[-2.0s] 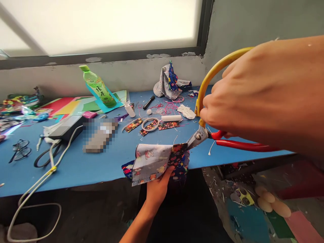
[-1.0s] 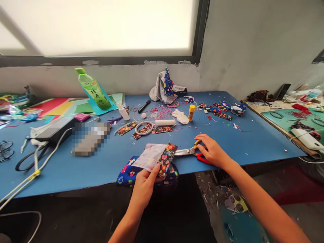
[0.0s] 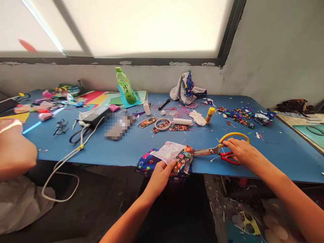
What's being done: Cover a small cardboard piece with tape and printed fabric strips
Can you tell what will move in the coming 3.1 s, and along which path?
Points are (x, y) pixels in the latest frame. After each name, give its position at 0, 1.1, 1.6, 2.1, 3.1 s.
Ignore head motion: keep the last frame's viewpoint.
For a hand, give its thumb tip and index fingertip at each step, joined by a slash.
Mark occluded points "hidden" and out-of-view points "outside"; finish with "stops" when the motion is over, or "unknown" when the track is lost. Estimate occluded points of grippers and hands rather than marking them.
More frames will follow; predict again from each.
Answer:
scissors with red and yellow handles: (215, 151) (271, 174) (232, 193) (197, 211) (197, 198)
cardboard piece covered in black floral fabric: (183, 159) (211, 120) (170, 166) (177, 178) (174, 182)
blue cartoon-print fabric with white backing: (163, 161) (197, 153) (209, 164) (208, 164) (206, 168)
left hand: (177, 159)/(180, 162) (200, 110)/(199, 120) (156, 168)/(161, 172) (164, 185)/(169, 201) (163, 193)/(168, 204)
right hand: (228, 151)/(221, 145) (266, 184)/(256, 175) unknown

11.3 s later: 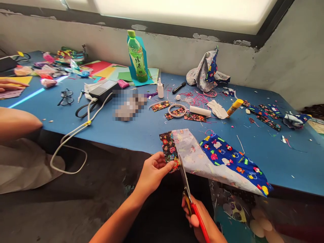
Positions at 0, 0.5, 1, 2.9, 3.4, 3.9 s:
scissors with red and yellow handles: hidden (188, 194) (189, 192) (199, 170) (234, 167) (270, 142)
cardboard piece covered in black floral fabric: (170, 151) (170, 153) (174, 156) (180, 164) (187, 164) (196, 143)
blue cartoon-print fabric with white backing: (220, 162) (219, 162) (221, 163) (228, 164) (231, 162) (228, 142)
left hand: (177, 161)/(173, 159) (178, 163)/(173, 162) (182, 168)/(176, 165) (186, 175)/(185, 170) (196, 168)/(198, 168) (214, 150)/(214, 143)

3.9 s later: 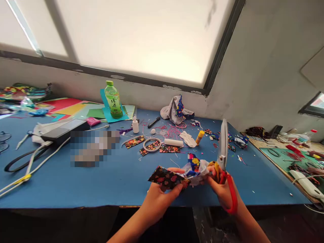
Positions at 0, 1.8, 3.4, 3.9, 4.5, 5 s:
scissors with red and yellow handles: (222, 164) hidden (176, 230) (177, 228) (178, 237) (177, 240)
cardboard piece covered in black floral fabric: (167, 179) (138, 195) hidden (143, 203) (143, 190) (141, 184)
blue cartoon-print fabric with white backing: (196, 169) (219, 158) stops
left hand: (183, 183)/(183, 174) (147, 189)/(142, 196) unknown

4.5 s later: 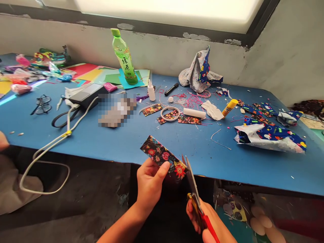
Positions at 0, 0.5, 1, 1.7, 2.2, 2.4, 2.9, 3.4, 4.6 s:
left hand: (167, 161)/(166, 159) (165, 157)/(165, 152) (166, 157)/(166, 156) (166, 156)/(166, 151) (172, 160)/(173, 156) (173, 161)/(173, 160) stops
right hand: (212, 234)/(190, 215) (210, 238)/(189, 218) (201, 232)/(192, 222) (192, 214)/(190, 218) (202, 230)/(190, 219) (195, 217)/(192, 221) (191, 220)/(188, 222) (198, 231)/(186, 222) (194, 218)/(192, 224)

